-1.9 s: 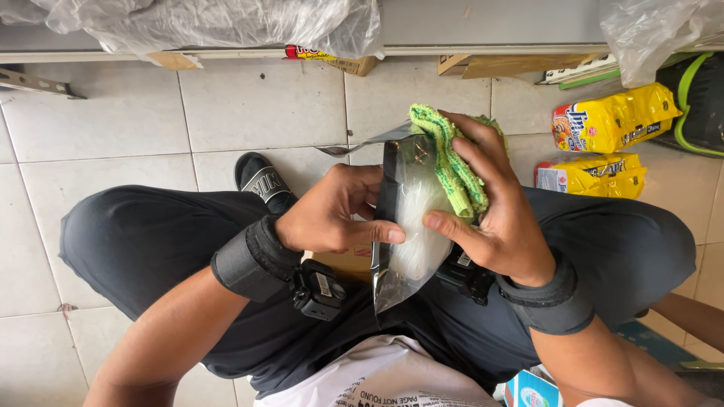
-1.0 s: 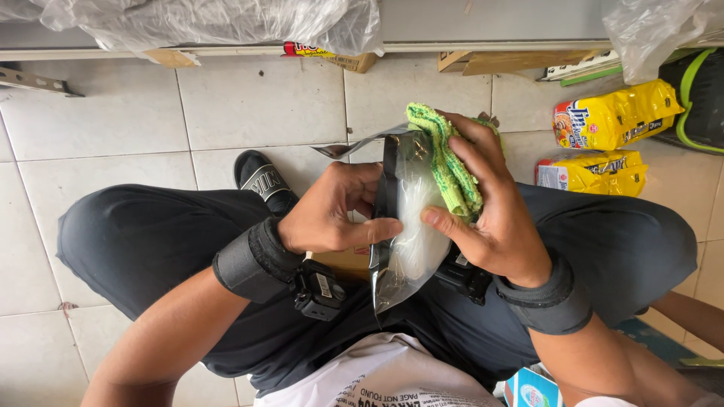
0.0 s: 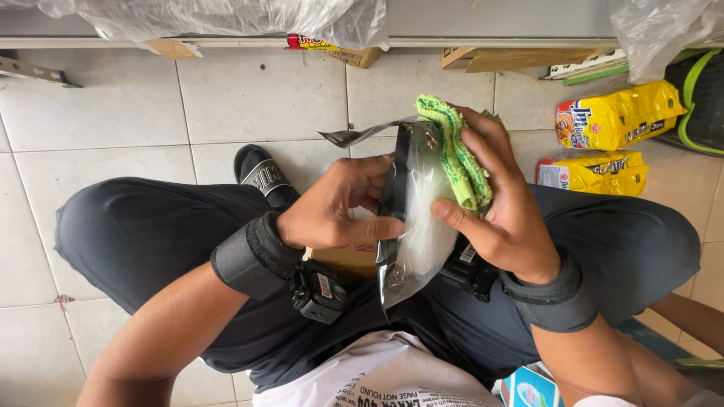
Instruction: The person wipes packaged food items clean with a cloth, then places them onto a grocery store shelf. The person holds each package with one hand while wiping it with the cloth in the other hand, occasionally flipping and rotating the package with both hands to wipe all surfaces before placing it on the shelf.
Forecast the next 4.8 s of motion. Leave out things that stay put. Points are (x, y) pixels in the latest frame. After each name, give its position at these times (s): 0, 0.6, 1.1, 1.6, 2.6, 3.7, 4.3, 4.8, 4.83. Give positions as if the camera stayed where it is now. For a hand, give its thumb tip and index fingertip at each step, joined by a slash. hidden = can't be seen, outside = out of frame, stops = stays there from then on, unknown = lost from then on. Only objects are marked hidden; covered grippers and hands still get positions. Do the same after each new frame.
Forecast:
green striped cloth: (457, 153) (451, 157) (451, 157) (454, 153) (444, 152) (456, 156) (450, 161) stops
left hand: (403, 232)/(417, 188) (403, 216)/(416, 177) (403, 214)/(420, 176) (406, 215)/(421, 171) (407, 211)/(402, 170) (412, 220)/(414, 176) (408, 221)/(407, 182) (398, 209)/(404, 179) (396, 207)/(402, 179)
right hand: (435, 207)/(452, 129) (427, 205)/(446, 135) (428, 204)/(447, 133) (434, 205)/(442, 130) (427, 207)/(443, 135) (454, 208)/(451, 135) (446, 219)/(445, 140) (429, 221)/(437, 140) (425, 220)/(435, 139)

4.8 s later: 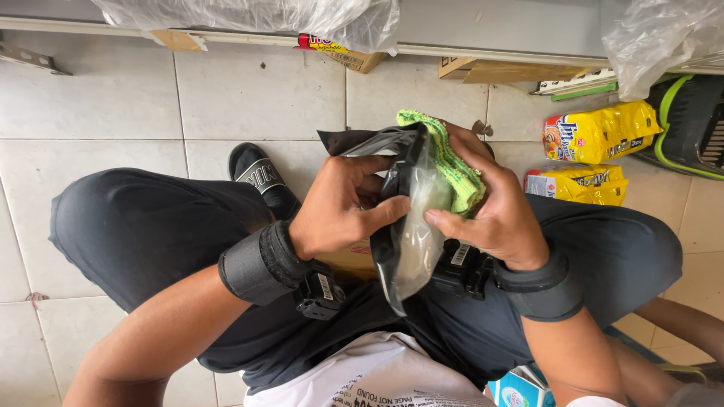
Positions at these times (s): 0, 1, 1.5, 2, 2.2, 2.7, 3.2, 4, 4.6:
green striped cloth: (451, 162) (417, 185) (486, 164) (463, 190) (514, 161) (452, 166) (382, 210) (397, 234) (679, 179)
black and clear pouch of white noodles: (409, 215) (388, 152) (414, 193) (400, 202) (408, 203) (384, 151) (399, 125) (424, 158) (415, 197)
left hand: (402, 205)/(407, 177) (360, 212)/(395, 150) (394, 258)/(414, 165) (419, 233)/(403, 169) (412, 219)/(394, 184) (395, 197)/(396, 150) (384, 222)/(399, 180) (377, 251)/(409, 214) (360, 272)/(394, 223)
right hand: (429, 218)/(441, 139) (363, 265)/(390, 219) (433, 226)/(494, 133) (415, 227)/(448, 157) (468, 189)/(500, 135) (430, 206)/(430, 155) (376, 270)/(361, 220) (405, 309)/(388, 250) (624, 206)/(631, 156)

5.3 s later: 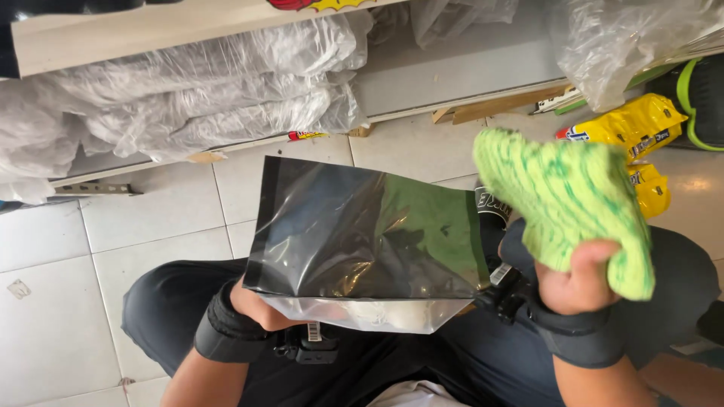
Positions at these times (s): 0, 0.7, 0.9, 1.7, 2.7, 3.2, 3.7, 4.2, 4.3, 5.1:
green striped cloth: (571, 203) (515, 209) (404, 232) (430, 230) (469, 206) (364, 316) (374, 269) (394, 305) (460, 266) (410, 203)
black and clear pouch of white noodles: (368, 243) (364, 230) (331, 202) (324, 203) (311, 181) (318, 176) (324, 176) (335, 185) (338, 188) (349, 207)
left hand: (335, 309)/(320, 235) (331, 219)/(333, 184) (293, 184)/(302, 168) (273, 184)/(284, 168) (252, 172)/(270, 154) (269, 173)/(279, 152) (292, 174)/(302, 163) (291, 182)/(298, 164) (295, 189)/(305, 169) (354, 218)/(346, 183)
right hand: (559, 230)/(561, 196) (517, 231)/(497, 182) (417, 281)/(402, 240) (429, 249)/(430, 230) (466, 204)/(462, 190) (372, 312)/(375, 298) (363, 311)/(356, 284) (398, 314)/(384, 289) (459, 278)/(458, 251) (393, 243)/(393, 200)

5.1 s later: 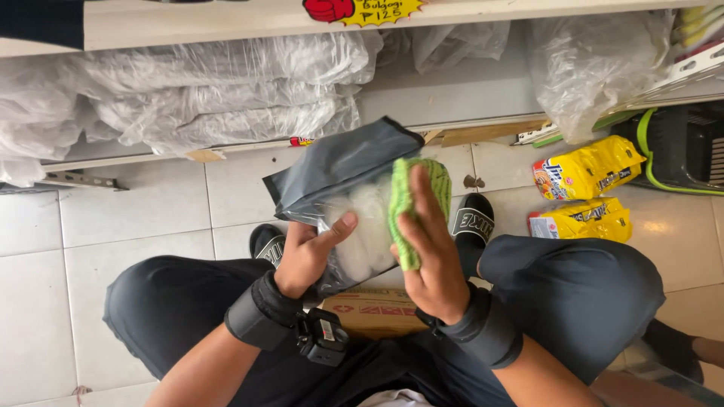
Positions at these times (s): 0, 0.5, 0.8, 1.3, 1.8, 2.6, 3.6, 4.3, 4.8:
green striped cloth: (414, 203) (405, 226) (447, 240) (480, 211) (446, 235) (348, 215) (367, 209) stops
black and clear pouch of white noodles: (351, 209) (369, 253) (368, 239) (395, 220) (350, 228) hidden hidden hidden hidden
left hand: (356, 220)/(349, 186) (377, 271)/(381, 234) (335, 219)/(331, 189) (324, 300)/(336, 170) (359, 381)/(274, 220) unknown
right hand: (395, 242)/(399, 199) (403, 243)/(397, 201) (404, 277)/(403, 215) (435, 230)/(440, 194) (428, 274)/(421, 175) (373, 195)/(368, 149) (394, 187)/(384, 148) stops

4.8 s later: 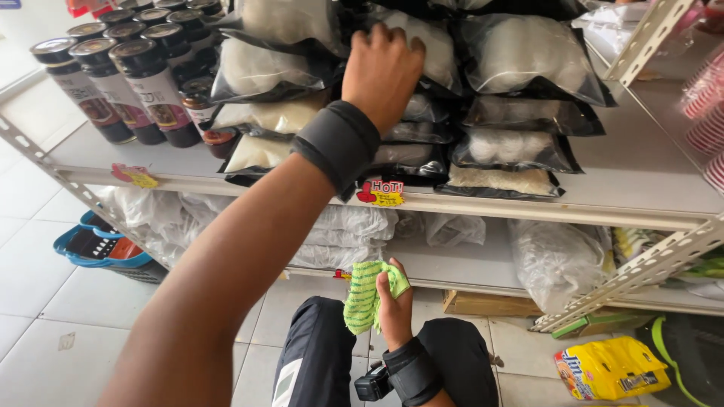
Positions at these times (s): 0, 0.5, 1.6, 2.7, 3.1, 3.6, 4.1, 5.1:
green striped cloth: (371, 294) (381, 284) (591, 279) (443, 306) hidden hidden hidden (353, 254)
left hand: (404, 69)/(411, 42) (404, 95)/(408, 98) (295, 319)/(291, 301) (352, 316)/(353, 296) (360, 321)/(364, 302) (353, 325)/(356, 305) (341, 325)/(338, 305) (336, 260)/(389, 242)
right hand: (384, 274)/(388, 258) (379, 275)/(393, 252) (572, 306)/(566, 306) (443, 314)/(444, 305) (483, 373)/(464, 376) (466, 355)/(448, 351) (458, 362)/(446, 364) (363, 273)/(355, 240)

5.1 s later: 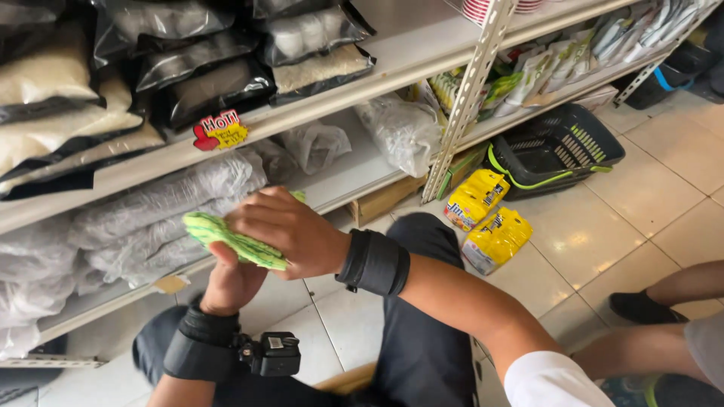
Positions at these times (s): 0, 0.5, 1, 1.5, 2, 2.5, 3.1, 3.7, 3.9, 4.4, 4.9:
green striped cloth: (235, 241) (289, 218) (326, 236) (353, 181) (382, 121) (406, 190) (362, 177) (371, 110) (335, 125) (335, 125) hidden
long white plastic-wrapped bundle: (402, 130) (402, 130) (402, 130) (402, 130) (354, 167) (375, 234) (378, 221) (346, 264) (329, 262) (395, 229) (421, 174)
left hand: (218, 259)/(269, 206) (285, 235)/(298, 224) (313, 262)/(331, 272) (334, 221)/(341, 220) (346, 197)/(338, 193) (366, 226)/(370, 230) (381, 245)/(372, 229) (339, 288)/(339, 273) (323, 294)/(319, 278) (348, 256)/(352, 229) (411, 228)/(382, 176)
right hand: (259, 255)/(228, 226) (307, 239)/(290, 213) (344, 228)/(330, 208) (374, 145)/(372, 131) (364, 170)/(371, 142) (414, 251)/(402, 218) (380, 222)/(363, 206) (383, 143)/(392, 120) (354, 196)/(353, 156) (378, 229)/(377, 204) (434, 213)/(423, 180)

